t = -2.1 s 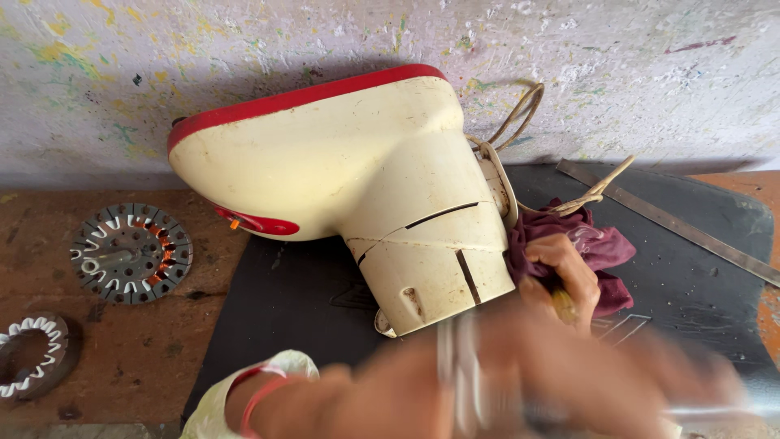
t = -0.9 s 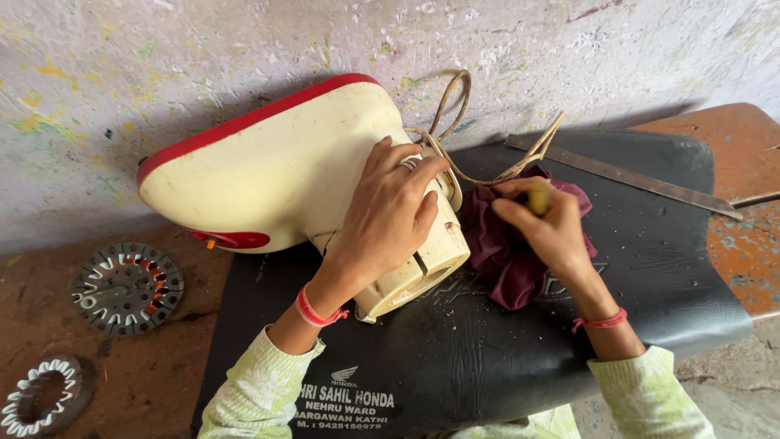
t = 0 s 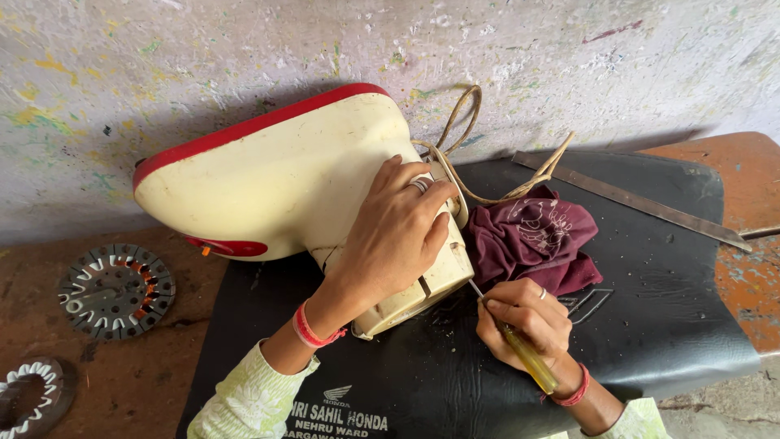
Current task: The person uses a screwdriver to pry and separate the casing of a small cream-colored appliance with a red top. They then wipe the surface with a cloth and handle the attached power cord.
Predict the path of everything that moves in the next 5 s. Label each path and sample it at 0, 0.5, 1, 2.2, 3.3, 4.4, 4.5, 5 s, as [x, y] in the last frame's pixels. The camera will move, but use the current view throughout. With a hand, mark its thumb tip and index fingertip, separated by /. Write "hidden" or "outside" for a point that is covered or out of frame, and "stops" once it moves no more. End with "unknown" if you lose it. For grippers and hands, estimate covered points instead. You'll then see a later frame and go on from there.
yellow-handled screwdriver: [511, 335] [501, 336] [501, 335] [522, 278] stops
left hand: [446, 215]/[451, 186] [447, 214]/[452, 188] [447, 215]/[452, 188] [419, 197]/[439, 174] [418, 200]/[440, 177] [420, 200]/[441, 177] stops
right hand: [479, 301]/[494, 305] [473, 298]/[486, 303] [471, 299]/[484, 304] [486, 260]/[493, 263] [489, 255]/[497, 263] [484, 258]/[492, 266] stops

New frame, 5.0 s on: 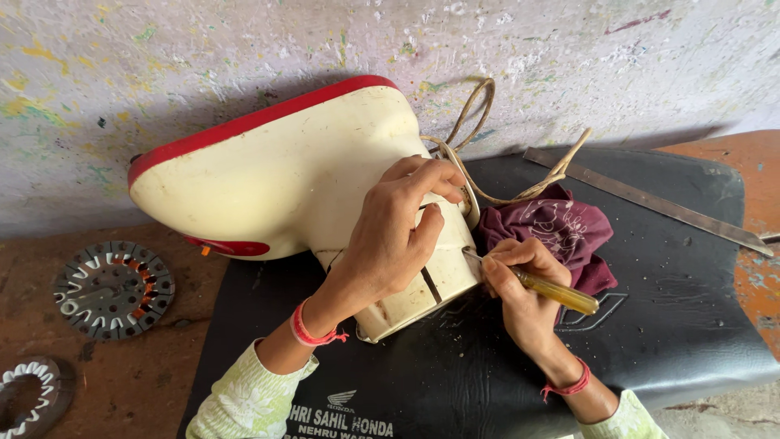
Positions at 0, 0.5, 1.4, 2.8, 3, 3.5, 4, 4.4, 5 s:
yellow-handled screwdriver: [530, 280] [534, 277] [515, 298] [515, 302] [522, 298] [525, 289] [533, 281] [535, 281] [535, 275]
right hand: [493, 260]/[503, 268] [493, 261]/[503, 268] [474, 268]/[488, 271] [476, 264]/[492, 273] [478, 262]/[494, 267] [486, 262]/[498, 267] [499, 258]/[509, 266] stops

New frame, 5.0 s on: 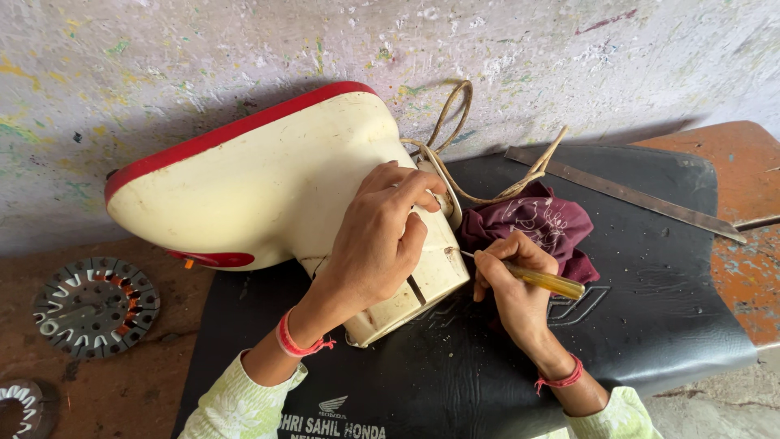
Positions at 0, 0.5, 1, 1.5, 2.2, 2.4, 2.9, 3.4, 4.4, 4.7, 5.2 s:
yellow-handled screwdriver: [519, 272] [518, 274] [515, 282] [510, 291] [511, 286] [509, 286] [516, 274] [516, 275] [499, 299] [506, 286] [509, 287]
right hand: [483, 252]/[493, 263] [482, 253]/[492, 263] [476, 261]/[485, 270] [471, 263]/[484, 268] [470, 262]/[483, 270] [468, 262]/[483, 269] [473, 256]/[488, 265] [476, 254]/[489, 264] [457, 262]/[475, 271] [468, 253]/[480, 263] [468, 257]/[484, 270]

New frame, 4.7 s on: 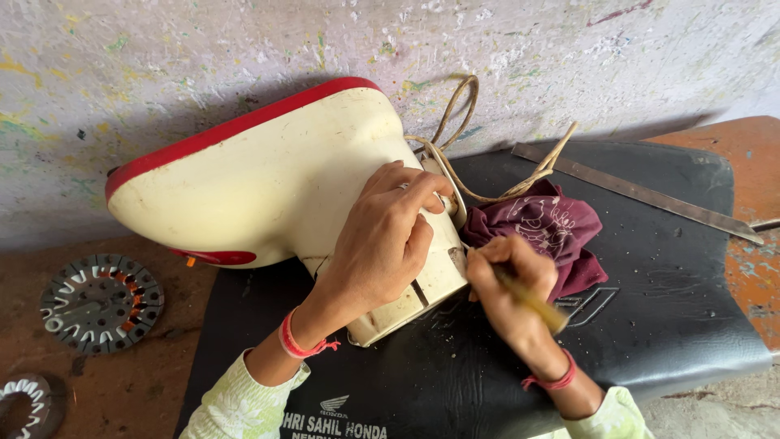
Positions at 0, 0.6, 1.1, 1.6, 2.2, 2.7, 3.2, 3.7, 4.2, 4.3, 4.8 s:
cream appliance with red trim: [290, 200] [292, 200] [290, 203] [293, 200] [289, 201] [286, 205] [282, 208] [280, 212] [287, 208] [289, 207] [293, 204]
yellow-handled screwdriver: [512, 288] [515, 289] [516, 249] [514, 290] [519, 270] [517, 266] [514, 262] [505, 189] [508, 216] [505, 221] [503, 229]
left hand: [417, 214]/[444, 192] [418, 214]/[447, 191] [419, 216]/[447, 193] [419, 217]/[446, 194] [419, 215]/[447, 191] [417, 217]/[443, 189] [415, 219]/[441, 192] [401, 210]/[424, 160] stops
right hand: [473, 254]/[486, 264] [473, 258]/[490, 271] [472, 250]/[497, 256] [464, 264]/[483, 273] [473, 255]/[490, 268] [477, 250]/[491, 261] [475, 252]/[490, 258] [490, 191]/[479, 172] [484, 210]/[492, 215] [484, 211]/[493, 215] [478, 214]/[490, 216]

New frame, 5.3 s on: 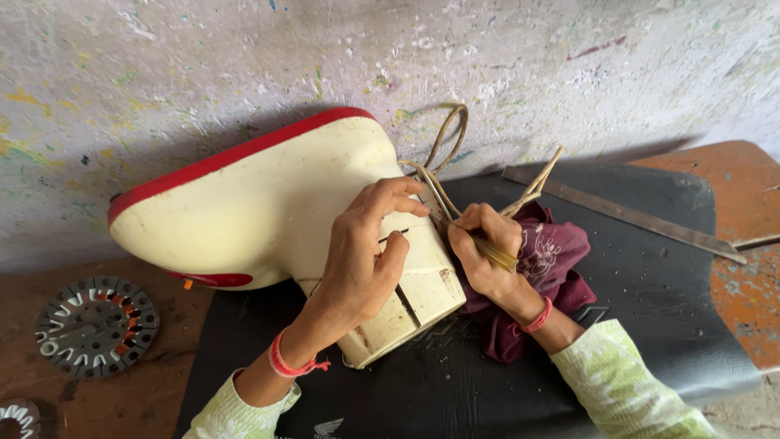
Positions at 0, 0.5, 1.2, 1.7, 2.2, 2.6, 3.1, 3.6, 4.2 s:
yellow-handled screwdriver: [479, 245] [471, 223] [479, 212] [462, 213] [467, 207] [457, 208] [469, 209] [473, 196] [462, 200]
left hand: [392, 232]/[414, 186] [387, 235]/[402, 177] [385, 230]/[402, 172] [385, 231]/[403, 175] [384, 231]/[398, 175] [381, 231]/[395, 175] [381, 235]/[396, 180] stops
right hand: [458, 226]/[469, 232] [448, 216]/[458, 218] [450, 218]/[461, 223] [442, 218]/[435, 208] [442, 202]/[458, 214] [434, 202]/[449, 210] [443, 203]/[456, 213] [450, 188]/[464, 206] [444, 193]/[456, 208]

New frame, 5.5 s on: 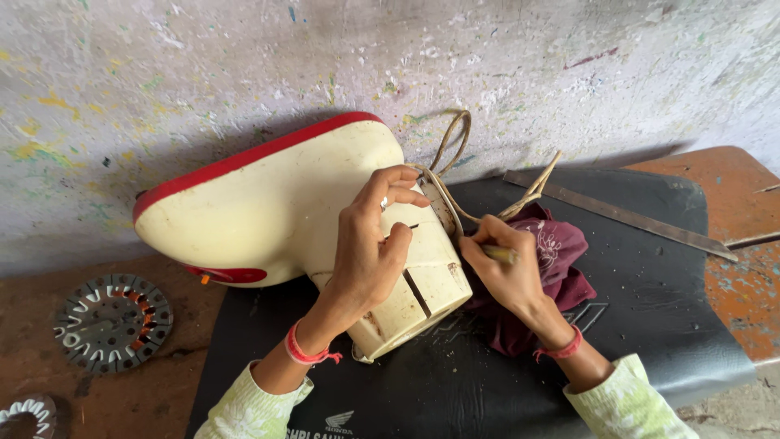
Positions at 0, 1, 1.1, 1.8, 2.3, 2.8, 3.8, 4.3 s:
yellow-handled screwdriver: [485, 250] [484, 271] [485, 271] [479, 265] [470, 245] [475, 234] [489, 252] [464, 203]
right hand: [465, 235]/[480, 248] [463, 245]/[476, 259] [462, 247]/[475, 261] [459, 238]/[471, 250] [449, 222]/[460, 232] [455, 223]/[464, 232] [465, 230]/[473, 241] [444, 192]/[457, 204]

